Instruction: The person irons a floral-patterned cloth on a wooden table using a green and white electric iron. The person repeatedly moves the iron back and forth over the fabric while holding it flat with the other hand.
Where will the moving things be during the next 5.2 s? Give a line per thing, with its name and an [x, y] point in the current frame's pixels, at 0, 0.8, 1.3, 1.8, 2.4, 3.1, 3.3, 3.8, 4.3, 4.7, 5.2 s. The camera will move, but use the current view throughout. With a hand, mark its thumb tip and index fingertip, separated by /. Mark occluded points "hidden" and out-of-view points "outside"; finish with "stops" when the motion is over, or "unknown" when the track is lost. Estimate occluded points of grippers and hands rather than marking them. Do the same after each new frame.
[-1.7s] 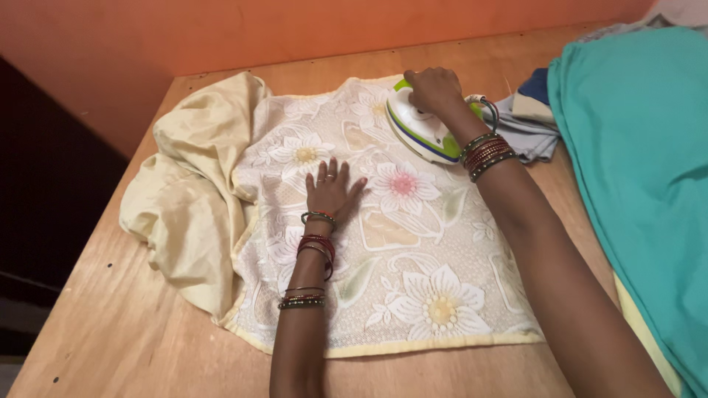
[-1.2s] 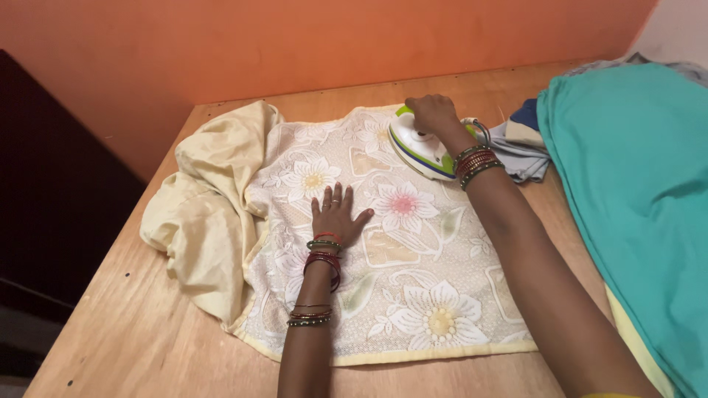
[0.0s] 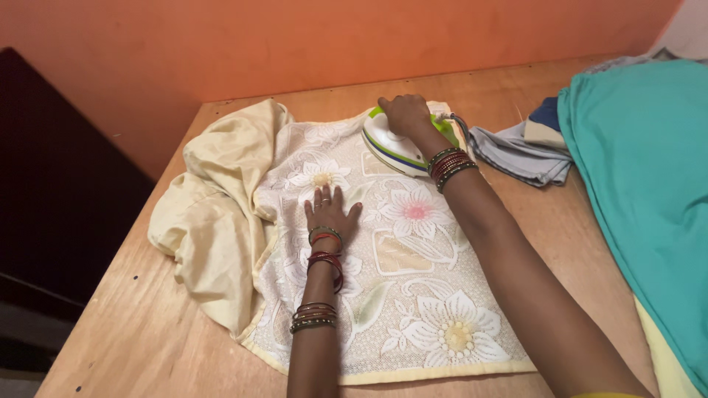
green and white electric iron: [403, 142] [429, 175] [420, 139] [434, 166] [442, 158] [451, 242] [436, 201] [393, 150] [406, 206] [444, 250] [398, 169]
left hand: [360, 204]/[333, 185] [367, 222]/[328, 194] [369, 222]/[327, 193] [373, 220]/[332, 187] [493, 320]/[507, 284] [340, 209]/[323, 192] [341, 208]/[324, 192] [333, 203]/[322, 191] [314, 191]/[312, 196] [323, 195]/[317, 194] [321, 200]/[318, 202]
right hand: [392, 119]/[386, 107] [412, 158]/[411, 141] [395, 122]/[410, 106] [408, 150]/[422, 134] [414, 139]/[428, 124] [432, 248]/[413, 218] [411, 199]/[407, 175] [375, 141]/[380, 117] [392, 207]/[373, 182] [428, 261]/[426, 231] [369, 165]/[384, 143]

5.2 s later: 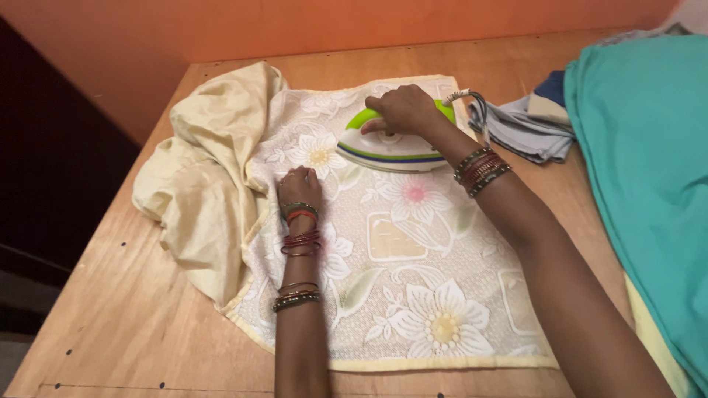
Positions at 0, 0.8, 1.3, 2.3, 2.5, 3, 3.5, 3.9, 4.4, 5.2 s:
green and white electric iron: [394, 139] [380, 176] [438, 201] [393, 113] [395, 133] [435, 223] [434, 151] [446, 113] [430, 125] [437, 190]
left hand: [313, 171]/[309, 173] [298, 160]/[297, 163] [318, 174]/[311, 170] [328, 173]/[325, 164] [332, 168]/[328, 163] [328, 164]/[322, 163] [330, 176]/[324, 167] [331, 178]/[324, 168] [330, 175]/[324, 166] [327, 173]/[313, 156]
right hand: [364, 134]/[380, 112] [348, 185]/[357, 152] [408, 186]/[414, 160] [368, 89]/[376, 75] [368, 112]/[372, 93] [411, 222]/[396, 191] [410, 127]/[416, 108] [425, 83]/[437, 68] [408, 101]/[417, 89] [411, 183]/[406, 156]

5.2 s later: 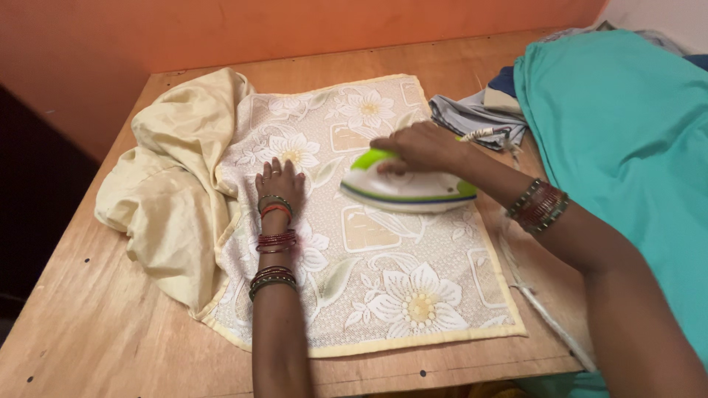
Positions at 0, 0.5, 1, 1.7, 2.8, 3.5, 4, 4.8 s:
green and white electric iron: [407, 180] [378, 117] [359, 139] [372, 207] [401, 104] [318, 127] [395, 101] [333, 119]
left hand: [301, 174]/[286, 158] [304, 175]/[290, 160] [269, 160]/[269, 167] [277, 164]/[276, 166] [297, 176]/[278, 163] [296, 174]/[275, 161] stops
right hand: [382, 175]/[376, 150] [355, 96]/[365, 80] [331, 127]/[331, 105] [344, 209]/[331, 180] [379, 80]/[393, 68] [291, 107]/[301, 92] [377, 74]/[391, 63] [304, 110]/[306, 95]

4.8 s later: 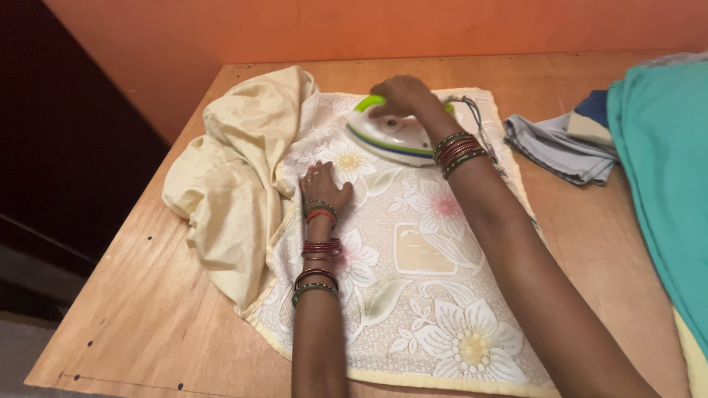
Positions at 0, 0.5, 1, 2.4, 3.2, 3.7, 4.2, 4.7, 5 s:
green and white electric iron: [396, 132] [425, 205] [462, 190] [465, 140] [467, 137] [469, 122] [479, 169] [477, 173] [470, 138]
left hand: [346, 183]/[328, 163] [343, 179]/[335, 171] [346, 183]/[336, 171] [346, 182]/[336, 169] [483, 321]/[498, 309] [417, 165]/[403, 144] [394, 144]/[391, 131] [401, 152]/[393, 149] [404, 164]/[390, 146]
right hand: [369, 120]/[373, 104] [400, 206]/[388, 178] [434, 179]/[437, 154] [443, 117]/[454, 100] [448, 123]/[450, 102] [446, 105]/[455, 88] [457, 154]/[459, 126] [452, 160]/[454, 132] [447, 121]/[458, 101]

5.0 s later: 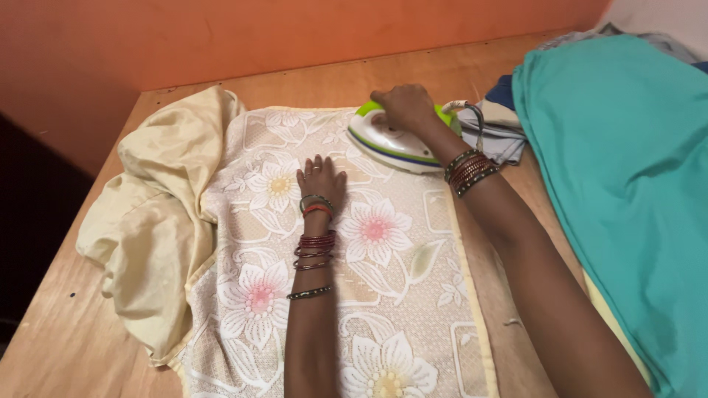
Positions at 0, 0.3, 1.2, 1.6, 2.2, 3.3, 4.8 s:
green and white electric iron: [398, 138] [398, 120] [391, 178] [369, 127] [365, 139] [345, 141] [344, 184]
left hand: [342, 171]/[326, 155] [342, 172]/[327, 158] [299, 162]/[302, 171] [297, 163]/[299, 168] [299, 165]/[298, 166] [294, 170]/[294, 168] [268, 174]/[266, 174]
right hand: [373, 125]/[381, 103] [374, 104]/[382, 86] [368, 178]/[357, 150] [343, 118]/[345, 96] [338, 129]/[340, 106] [319, 134]/[318, 111] [314, 188]/[310, 160]

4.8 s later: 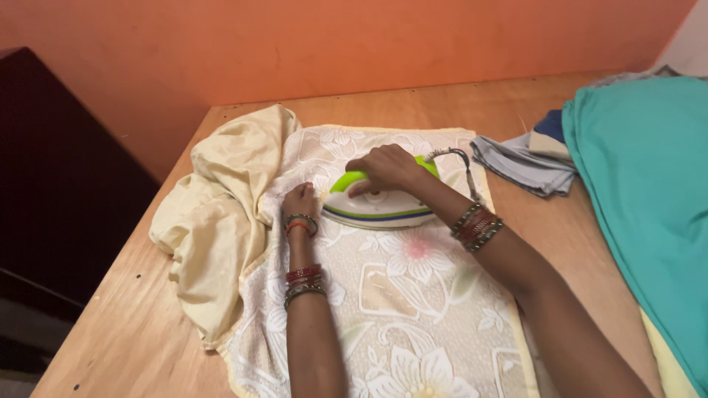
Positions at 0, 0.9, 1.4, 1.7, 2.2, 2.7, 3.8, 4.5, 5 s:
green and white electric iron: [379, 198] [373, 151] [418, 200] [446, 229] [425, 163] [418, 144] [453, 170] [438, 185] [420, 168]
left hand: [308, 184]/[305, 184] [309, 188]/[306, 186] [316, 187]/[313, 186] [317, 188]/[311, 183] [320, 190]/[310, 184] [347, 185]/[345, 177] [423, 267]/[423, 237] [424, 273]/[426, 251] [442, 308]/[452, 279]
right hand: [351, 199]/[349, 173] [343, 139]/[353, 123] [388, 194]/[391, 169] [414, 226]/[416, 194] [395, 147]/[409, 130] [390, 132]/[401, 114] [423, 152]/[438, 134] [411, 185]/[411, 158] [390, 165]/[395, 142]

